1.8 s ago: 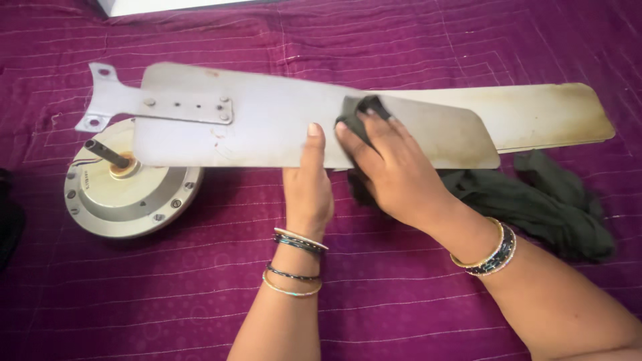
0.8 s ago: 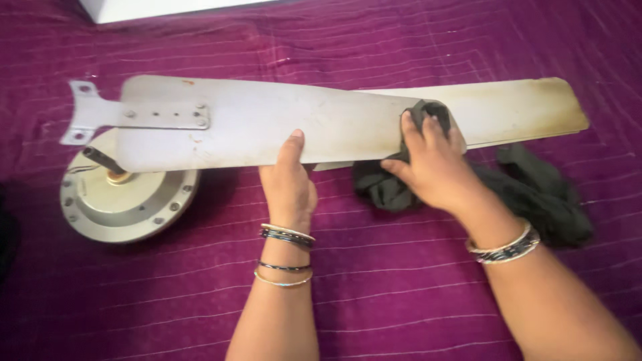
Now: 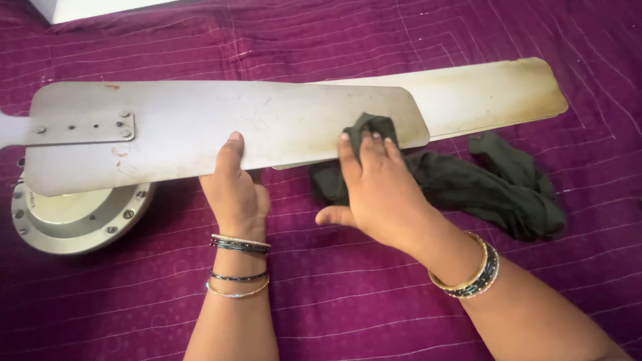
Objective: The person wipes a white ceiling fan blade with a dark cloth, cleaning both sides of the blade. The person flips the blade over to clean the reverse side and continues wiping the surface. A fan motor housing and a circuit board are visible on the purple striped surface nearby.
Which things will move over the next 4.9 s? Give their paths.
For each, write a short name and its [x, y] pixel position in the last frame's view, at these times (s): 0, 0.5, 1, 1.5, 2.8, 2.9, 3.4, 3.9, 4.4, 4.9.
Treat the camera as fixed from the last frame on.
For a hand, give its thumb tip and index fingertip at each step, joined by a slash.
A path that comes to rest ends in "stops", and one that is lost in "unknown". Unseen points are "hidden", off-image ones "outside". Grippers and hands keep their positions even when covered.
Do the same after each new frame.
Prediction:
white ceiling fan blade: [236, 122] [225, 124] [225, 125] [222, 123] [226, 124] [227, 124] [224, 123] [229, 119] [236, 114] [230, 115]
dark green cloth: [436, 178] [434, 180] [386, 186] [392, 179] [396, 182] [372, 195] [397, 180] [406, 170] [392, 176] [363, 199]
left hand: [235, 138]/[227, 121] [234, 138]/[225, 118] [240, 139]/[229, 119] [242, 138]/[231, 119] [251, 142]/[240, 121] [251, 142]/[240, 121] [258, 142]/[249, 120] [268, 144]/[264, 126] [281, 144]/[282, 141] [275, 141]/[274, 129]
right hand: [323, 214]/[351, 132] [324, 208]/[350, 132] [358, 161]/[377, 102] [365, 146]/[378, 93] [369, 116]/[386, 86] [343, 146]/[349, 97] [375, 109]/[389, 79] [405, 90]/[412, 64] [389, 105]/[402, 59] [338, 153]/[340, 91]

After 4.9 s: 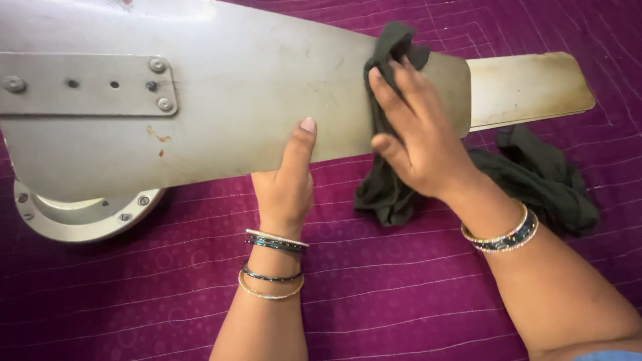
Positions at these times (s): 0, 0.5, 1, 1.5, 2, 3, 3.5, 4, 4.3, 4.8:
white ceiling fan blade: [261, 94] [261, 97] [254, 104] [252, 103] [249, 103] [245, 109] stops
dark green cloth: [396, 186] [435, 151] [411, 172] [389, 201] [403, 181] [406, 175] [389, 200] [387, 205] [398, 185] [381, 210]
left hand: [308, 123]/[305, 111] [304, 123]/[301, 111] [292, 125]/[282, 103] [289, 127]/[275, 102] [289, 127]/[275, 102] [274, 127]/[258, 106] [266, 124]/[255, 107] stops
right hand: [373, 136]/[375, 72] [467, 64]/[452, 68] [410, 99]/[409, 75] [357, 154]/[360, 102] [391, 114]/[410, 57] [390, 115]/[408, 72] [357, 158]/[362, 100] [357, 181]/[372, 103] [375, 156]/[409, 87] [351, 192]/[377, 108]

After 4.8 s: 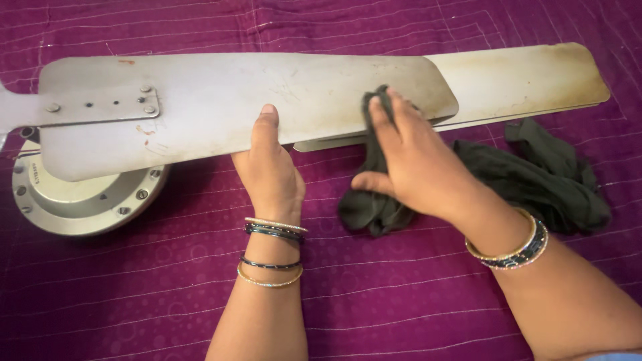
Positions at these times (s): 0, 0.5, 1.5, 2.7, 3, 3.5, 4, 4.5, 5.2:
white ceiling fan blade: [246, 101] [248, 100] [249, 100] [247, 99] [250, 100] [251, 101] [252, 91] [307, 96] [376, 89]
dark green cloth: [383, 204] [385, 210] [411, 172] [407, 174] [389, 187] [373, 170] [396, 180] [393, 173] [428, 160]
left hand: [268, 111]/[260, 92] [273, 109]/[268, 91] [275, 109]/[270, 92] [276, 108]/[270, 91] [277, 109]/[271, 92] [277, 108]/[277, 95] [256, 107]/[283, 91] [301, 113]/[338, 96] [269, 102]/[312, 94]
right hand: [353, 185]/[382, 99] [354, 194]/[378, 107] [392, 141]/[433, 82] [388, 146]/[428, 81] [368, 167]/[401, 91] [355, 187]/[378, 101] [373, 157]/[403, 79] [396, 125]/[386, 73] [430, 93]/[406, 76]

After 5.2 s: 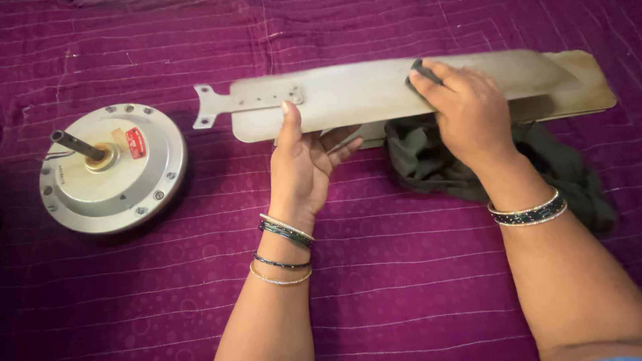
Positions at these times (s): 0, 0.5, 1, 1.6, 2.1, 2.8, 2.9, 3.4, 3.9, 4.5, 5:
white ceiling fan blade: [386, 90] [392, 82] [396, 83] [397, 85] [387, 88] [393, 83] [393, 83] [395, 83] [390, 89] [411, 86] [409, 94]
dark green cloth: [436, 160] [480, 166] [484, 164] [486, 165] [407, 174] [478, 166] [478, 166] [477, 166] [404, 179] [411, 168] [410, 177]
left hand: [282, 102]/[323, 96] [311, 110]/[343, 101] [320, 110]/[351, 108] [325, 111]/[353, 107] [325, 112]/[353, 109] [325, 114]/[351, 111] [326, 116]/[351, 112] [326, 115]/[353, 111] [328, 114]/[354, 112] [336, 126]/[360, 116] [244, 97]/[279, 72]
right hand: [439, 95]/[416, 78] [360, 176]/[361, 106] [365, 156]/[371, 90] [366, 153]/[377, 90] [383, 128]/[401, 71] [358, 176]/[368, 101] [358, 177]/[364, 103] [357, 175]/[368, 99] [369, 148]/[389, 81] [412, 99]/[394, 76] [380, 140]/[368, 100]

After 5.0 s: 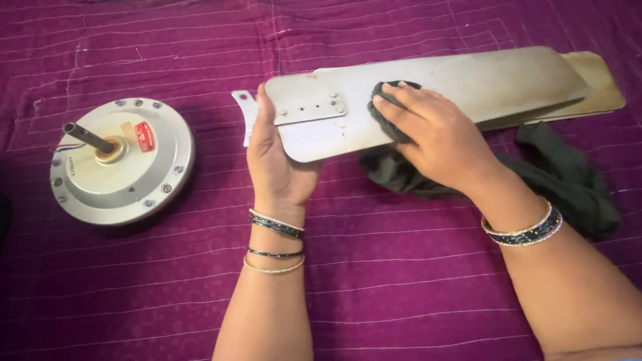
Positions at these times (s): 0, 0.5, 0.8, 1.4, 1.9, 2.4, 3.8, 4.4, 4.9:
white ceiling fan blade: [416, 95] [415, 95] [436, 89] [420, 96] [429, 100] [463, 99] [467, 97] [493, 94] [480, 98]
dark green cloth: [416, 178] [428, 174] [402, 182] [448, 164] [488, 144] [417, 205] [395, 201] [398, 178] [393, 204]
left hand: [253, 97]/[287, 73] [329, 131]/[304, 77] [330, 118]/[313, 74] [298, 106]/[292, 72] [301, 108]/[303, 70] [311, 116]/[306, 77] [337, 119]/[335, 75] [360, 130]/[358, 77] [351, 123]/[348, 77]
right hand: [387, 141]/[375, 101] [414, 102]/[428, 59] [381, 142]/[390, 78] [448, 84]/[465, 43] [561, 35]/outside [383, 141]/[399, 64] [377, 164]/[377, 81] [390, 137]/[411, 44] [362, 168]/[379, 75]

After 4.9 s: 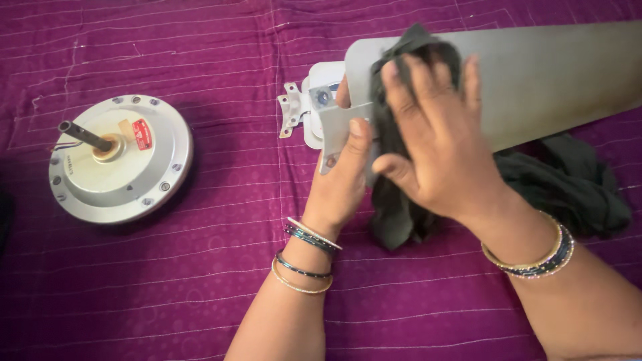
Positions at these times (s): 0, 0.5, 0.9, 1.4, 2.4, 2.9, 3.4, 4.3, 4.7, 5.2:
white ceiling fan blade: [497, 92] [487, 92] [468, 99] [464, 104] [502, 99] [496, 101] [455, 95] [495, 101] [457, 92] [449, 80]
dark green cloth: [403, 206] [398, 207] [364, 184] [382, 210] [377, 160] [374, 176] [408, 179] [454, 186] [489, 148] [515, 138]
left hand: [358, 120]/[354, 70] [316, 111]/[326, 75] [308, 112]/[329, 78] [299, 109]/[322, 83] [433, 164]/[427, 131] [436, 166]/[405, 101] [378, 136]/[331, 61] [373, 151]/[327, 60] [375, 134]/[381, 112] [298, 96]/[314, 95]
right hand: [371, 168]/[388, 69] [361, 174]/[390, 85] [346, 210]/[351, 124] [371, 170]/[372, 112] [378, 201]/[367, 114] [366, 231]/[362, 133] [434, 168]/[402, 137] [465, 125]/[441, 113] [547, 96]/[523, 43] [547, 83]/[545, 24]

